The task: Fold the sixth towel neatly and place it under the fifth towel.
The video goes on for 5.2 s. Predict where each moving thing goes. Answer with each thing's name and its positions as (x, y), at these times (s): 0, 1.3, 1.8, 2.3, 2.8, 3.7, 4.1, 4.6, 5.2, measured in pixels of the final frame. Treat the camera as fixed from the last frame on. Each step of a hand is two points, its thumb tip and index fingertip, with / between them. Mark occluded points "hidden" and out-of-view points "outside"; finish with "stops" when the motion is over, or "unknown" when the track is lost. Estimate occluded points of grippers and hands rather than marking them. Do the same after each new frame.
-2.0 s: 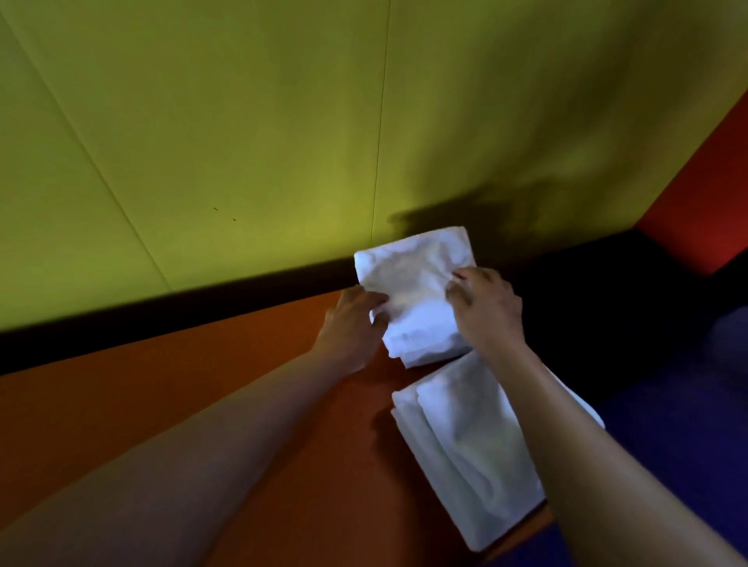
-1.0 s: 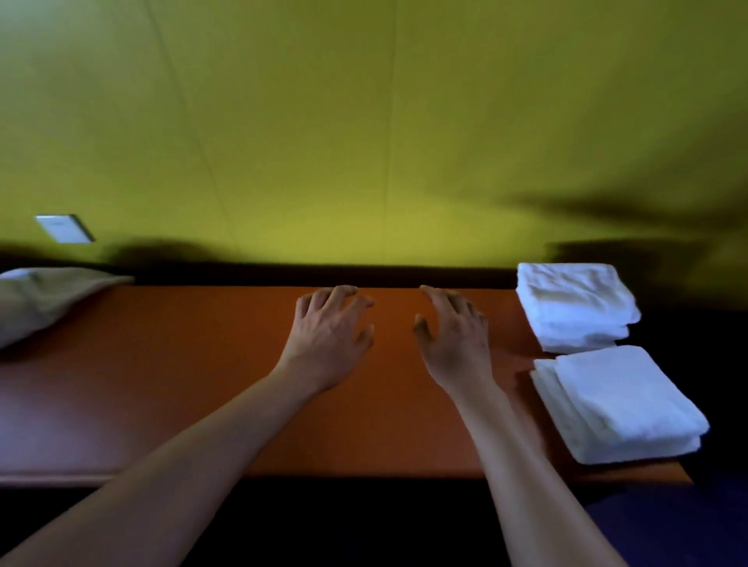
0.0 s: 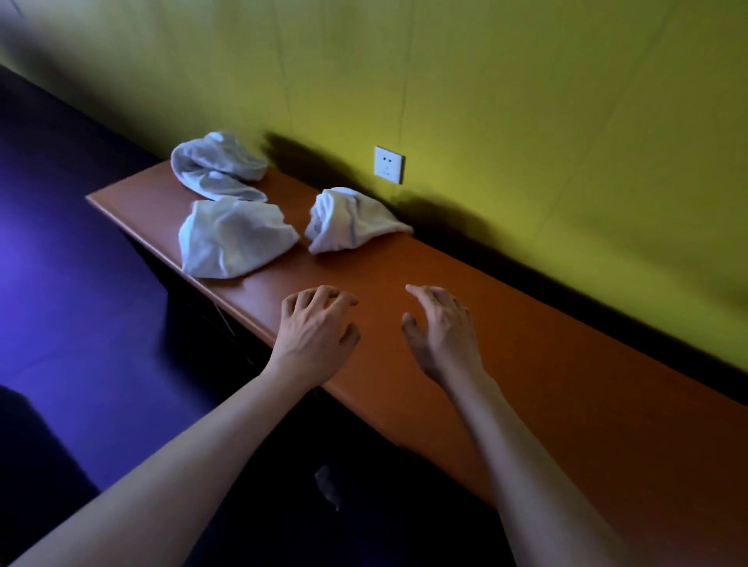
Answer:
white terry towel: (351, 220) (414, 303) (470, 390) (478, 390) (483, 413) (537, 403) (549, 446) (567, 431) (505, 406)
left hand: (354, 329)/(353, 305) (375, 347)/(393, 323) (415, 387)/(410, 377) (499, 327)/(505, 325) (588, 305)/(546, 320) (437, 291)/(444, 274) (354, 315)/(385, 302) (297, 213)/(321, 191) (391, 245)/(399, 243)
right hand: (408, 315)/(409, 288) (417, 333)/(426, 312) (461, 437)/(475, 436) (520, 382)/(549, 341) (622, 386)/(625, 383) outside outside outside outside

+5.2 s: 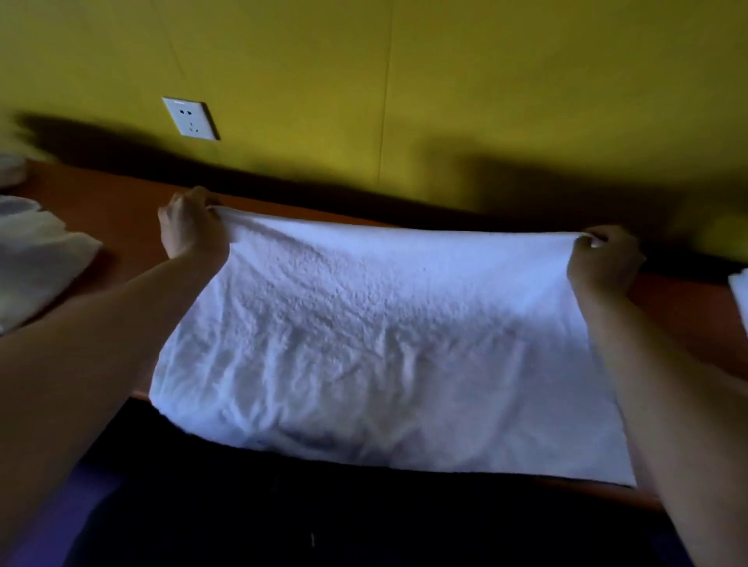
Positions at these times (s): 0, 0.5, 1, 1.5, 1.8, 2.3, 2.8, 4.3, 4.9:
white terry towel: (395, 345) (402, 345) (393, 331) (392, 330) (398, 331) (403, 337) (422, 354) (341, 348) (342, 369)
left hand: (203, 220)/(216, 214) (312, 276)/(309, 258) (347, 302)/(332, 271) (518, 439)/(525, 406) (569, 483)/(565, 460) (581, 469)/(571, 443) (610, 456)/(588, 447) (227, 407)/(195, 421) (220, 412)/(206, 419)
right hand: (593, 241)/(586, 233) (541, 277)/(550, 260) (520, 306)/(533, 289) (581, 318)/(596, 312) (590, 294)/(609, 302) (591, 294)/(593, 294) (646, 237)/(644, 246) (410, 382)/(408, 369) (441, 456)/(447, 459)

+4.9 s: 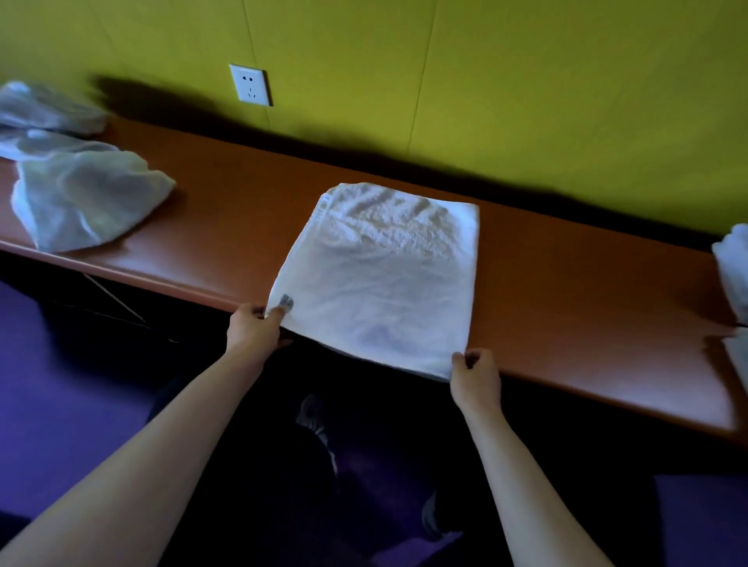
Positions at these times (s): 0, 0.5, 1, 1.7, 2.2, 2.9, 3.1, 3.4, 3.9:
white terry towel: (383, 278) (395, 289) (396, 265) (398, 258) (397, 259) (404, 271) (406, 270) (402, 273) (401, 298)
left hand: (285, 304)/(271, 313) (276, 328)/(292, 326) (298, 239)/(298, 247) (325, 202)/(306, 199) (383, 277)/(394, 261) (402, 370)/(396, 330) (379, 353)/(396, 326) (363, 334)/(379, 316) (353, 263)/(346, 272)
right hand: (461, 352)/(465, 356) (514, 328)/(514, 331) (503, 264)/(505, 265) (474, 218)/(483, 216) (435, 259)/(437, 244) (423, 315)/(443, 295) (422, 319)/(441, 301) (462, 347)/(451, 321) (453, 273)/(453, 281)

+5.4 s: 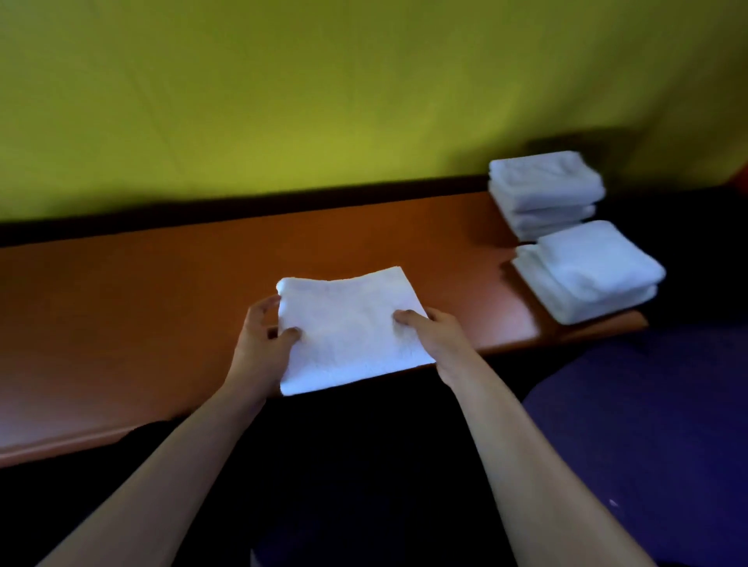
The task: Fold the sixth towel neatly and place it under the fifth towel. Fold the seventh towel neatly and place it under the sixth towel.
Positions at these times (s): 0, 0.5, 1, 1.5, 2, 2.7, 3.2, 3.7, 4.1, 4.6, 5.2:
white terry towel: (351, 329) (499, 299) (582, 257) stops
white towel with faint stain: outside outside outside outside outside outside outside outside outside (9, 367) (102, 354)
left hand: (295, 325)/(279, 296) (486, 281)/(491, 248) (587, 262)/(572, 232) (567, 275)/(570, 245) (460, 277)/(456, 247) (125, 348)/(114, 317) outside outside outside (55, 400)/(56, 384) (11, 390)/outside
right hand: (395, 314)/(397, 317) (584, 286)/(588, 286) (672, 222)/(691, 218) (625, 250)/(626, 244) (493, 266)/(492, 240) (187, 288)/(172, 256) outside outside outside (49, 344)/(37, 323) (55, 348)/(77, 332)

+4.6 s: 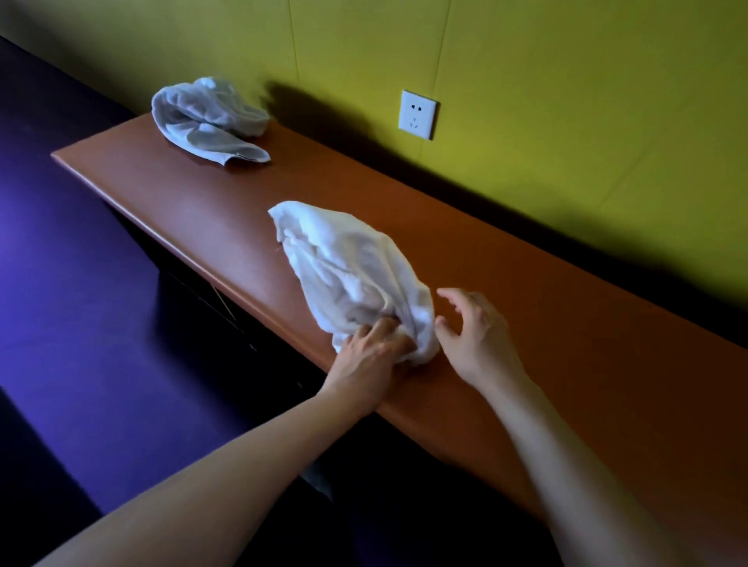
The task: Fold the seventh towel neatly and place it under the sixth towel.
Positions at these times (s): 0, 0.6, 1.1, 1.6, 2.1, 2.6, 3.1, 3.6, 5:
white towel with faint stain: (354, 281) (428, 329) (435, 335) (479, 393) (591, 393) outside outside (696, 427) (596, 413)
left hand: (402, 364)/(408, 349) (389, 334)/(387, 303) (365, 339)/(362, 329) (535, 321)/(526, 310) (550, 118)/(570, 85) unknown
right hand: (439, 320)/(440, 292) (461, 341)/(468, 328) (505, 297)/(506, 292) (508, 363)/(544, 348) outside outside unknown

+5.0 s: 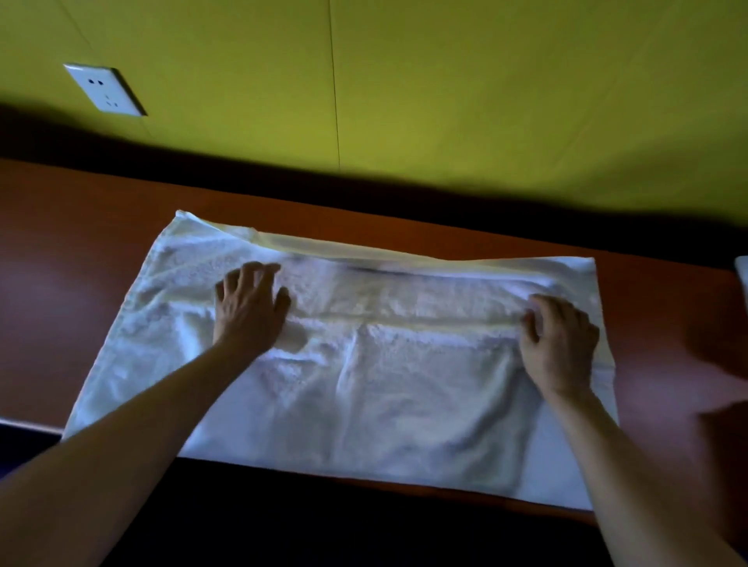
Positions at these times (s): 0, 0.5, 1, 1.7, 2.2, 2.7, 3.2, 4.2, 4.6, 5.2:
white towel with faint stain: (356, 357) (364, 337) (350, 334) (404, 355) (335, 373) (248, 356) (244, 361) (269, 398) (245, 435) (274, 355)
left hand: (282, 293)/(271, 276) (300, 249)/(283, 219) (555, 438)/(558, 415) (653, 481)/(650, 472) (419, 422)/(406, 459) (120, 382)/(140, 397) (100, 401)/(103, 411) (117, 465)/(109, 477) (51, 487)/(66, 476) (121, 303)/(117, 313)
right hand: (530, 318)/(535, 304) (540, 277)/(553, 262) (588, 275)/(600, 272) (648, 251)/(642, 263) (556, 149)/(549, 171) (285, 124)/(289, 151) (233, 221)/(229, 223) (407, 483)/(420, 471) (448, 492)/(441, 481) (427, 296)/(432, 323)

